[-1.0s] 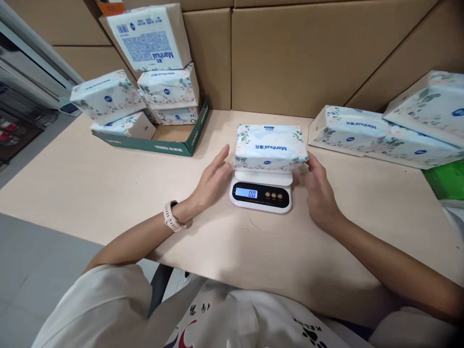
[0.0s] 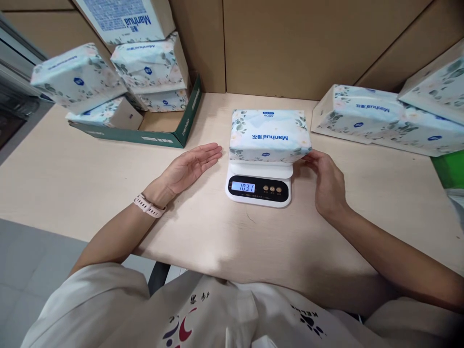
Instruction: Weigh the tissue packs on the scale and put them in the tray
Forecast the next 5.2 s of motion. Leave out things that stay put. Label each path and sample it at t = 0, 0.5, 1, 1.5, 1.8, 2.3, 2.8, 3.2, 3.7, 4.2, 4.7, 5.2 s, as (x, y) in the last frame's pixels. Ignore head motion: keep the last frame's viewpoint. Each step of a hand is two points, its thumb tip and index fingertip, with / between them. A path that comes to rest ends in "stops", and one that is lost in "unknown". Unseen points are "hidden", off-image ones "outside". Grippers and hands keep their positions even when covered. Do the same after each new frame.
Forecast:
floral Manhua tissue pack: (269, 135) (269, 135) (269, 135) (269, 135) (269, 135) (269, 135) (274, 136) (451, 22) (388, 68) stops
floral Manhua tissue pack: (77, 78) (77, 78) (77, 78) (77, 78) (77, 78) (77, 78) (77, 78) (77, 78) (77, 78) (77, 78) (77, 78) (86, 82)
left hand: (210, 152)/(217, 147) (211, 152)/(218, 148) (211, 153)/(218, 149) (210, 154)/(217, 150) (207, 149)/(204, 161) (203, 140)/(221, 145) (240, 154)/(251, 135) (357, 84)/(375, 14) (351, 87)/(354, 68) (277, 73)/(288, 35) unknown
right hand: (319, 152)/(299, 149) (318, 154)/(297, 153) (315, 154)/(296, 159) (314, 155)/(300, 171) (314, 155)/(301, 172) (316, 152)/(299, 149) (310, 162)/(290, 141) unknown

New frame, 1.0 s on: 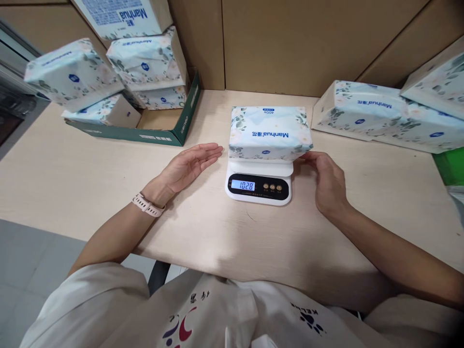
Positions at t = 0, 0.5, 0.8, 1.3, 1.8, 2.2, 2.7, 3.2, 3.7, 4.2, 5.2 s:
floral Manhua tissue pack: (269, 132) (269, 132) (269, 132) (269, 132) (275, 133) (460, 12) (391, 62) stops
floral Manhua tissue pack: (72, 75) (72, 75) (72, 75) (72, 75) (72, 75) (72, 75) (72, 75) (72, 75) (72, 75) (82, 78) (170, 87)
left hand: (211, 151)/(217, 147) (210, 152)/(217, 148) (206, 147)/(203, 159) (202, 137)/(220, 143) (240, 151)/(252, 132) (360, 79)/(380, 5) (353, 83)/(356, 63) (277, 69)/(289, 29) unknown
right hand: (316, 152)/(296, 157) (315, 152)/(301, 169) (315, 152)/(302, 170) (317, 150)/(300, 147) (311, 159)/(290, 138) unknown

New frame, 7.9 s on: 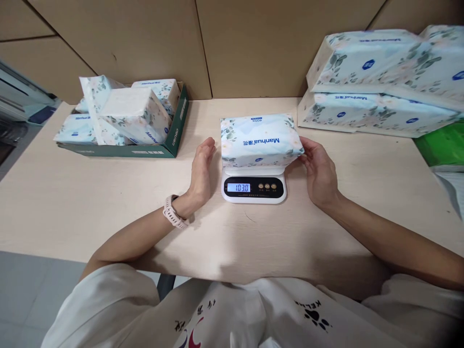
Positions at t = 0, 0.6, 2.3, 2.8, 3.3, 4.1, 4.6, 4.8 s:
floral Manhua tissue pack: (260, 140) (260, 140) hidden (450, 27) stops
floral Manhua tissue pack: (135, 116) (135, 116) (135, 116) (135, 116) (138, 115) (247, 90) (240, 155) (235, 148)
left hand: (205, 140)/(214, 137) (208, 142)/(213, 143) (347, 66)/(365, 36) (79, 77)/(65, 55) (103, 90)/(112, 117) (196, 86)/(191, 67) (232, 99)/(224, 80) (234, 103)/(234, 102)

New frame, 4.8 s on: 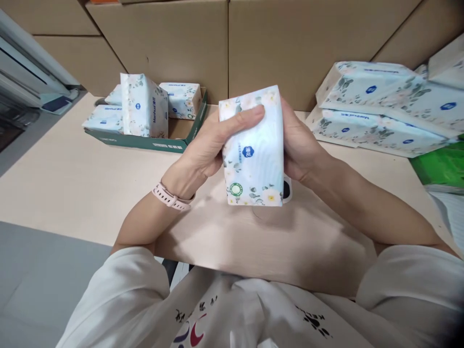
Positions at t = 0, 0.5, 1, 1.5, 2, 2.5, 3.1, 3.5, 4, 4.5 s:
floral Manhua tissue pack: (252, 147) (276, 109) (271, 146) stops
right hand: (274, 70)/(235, 115) (304, 113)/(286, 102) (276, 164)/(293, 122) (343, 138)/(320, 133) (340, 136)/(312, 138) (343, 135)/(308, 139) (340, 135)/(307, 140) (340, 135)/(307, 141) (321, 150)/(314, 131) (289, 174)/(305, 130)

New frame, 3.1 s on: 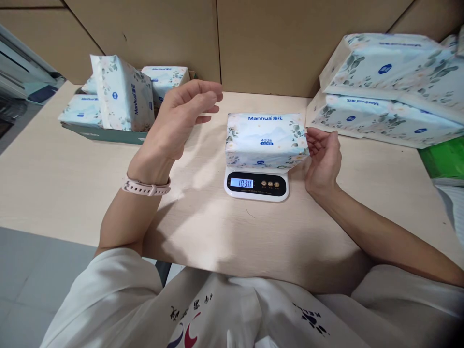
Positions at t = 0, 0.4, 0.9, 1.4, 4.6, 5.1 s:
floral Manhua tissue pack: (266, 140) (266, 140) (266, 140) (264, 141) (423, 17) (423, 17)
floral Manhua tissue pack: (121, 93) (121, 93) (121, 93) (121, 93) (175, 83) (270, 124)
left hand: (224, 94)/(223, 97) (224, 98)/(224, 101) (225, 101)/(227, 104) (227, 114)/(224, 115) (152, 103)/(159, 65) (228, 83)/(244, 103)
right hand: (344, 125)/(306, 131) (344, 125)/(306, 132) (321, 144)/(314, 121) (284, 171)/(305, 119) (321, 93)/(319, 45) (292, 111)/(279, 114)

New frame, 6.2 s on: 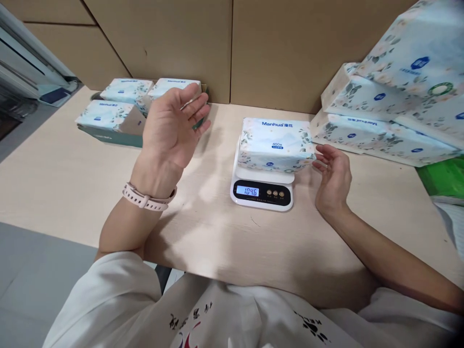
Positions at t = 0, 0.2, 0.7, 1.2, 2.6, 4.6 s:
floral Manhua tissue pack: (276, 145) (276, 145) (276, 145) (276, 145) (276, 145) (404, 173)
left hand: (197, 90)/(197, 91) (197, 92)/(195, 79) (210, 102)/(207, 92) (207, 105)/(207, 94) (216, 109)/(216, 105) (399, 177)/(406, 180)
right hand: (339, 154)/(319, 148) (336, 154)/(318, 149) (329, 158)/(316, 149) (327, 158)/(315, 149) (326, 158)/(313, 149) (444, 172)/(436, 187)

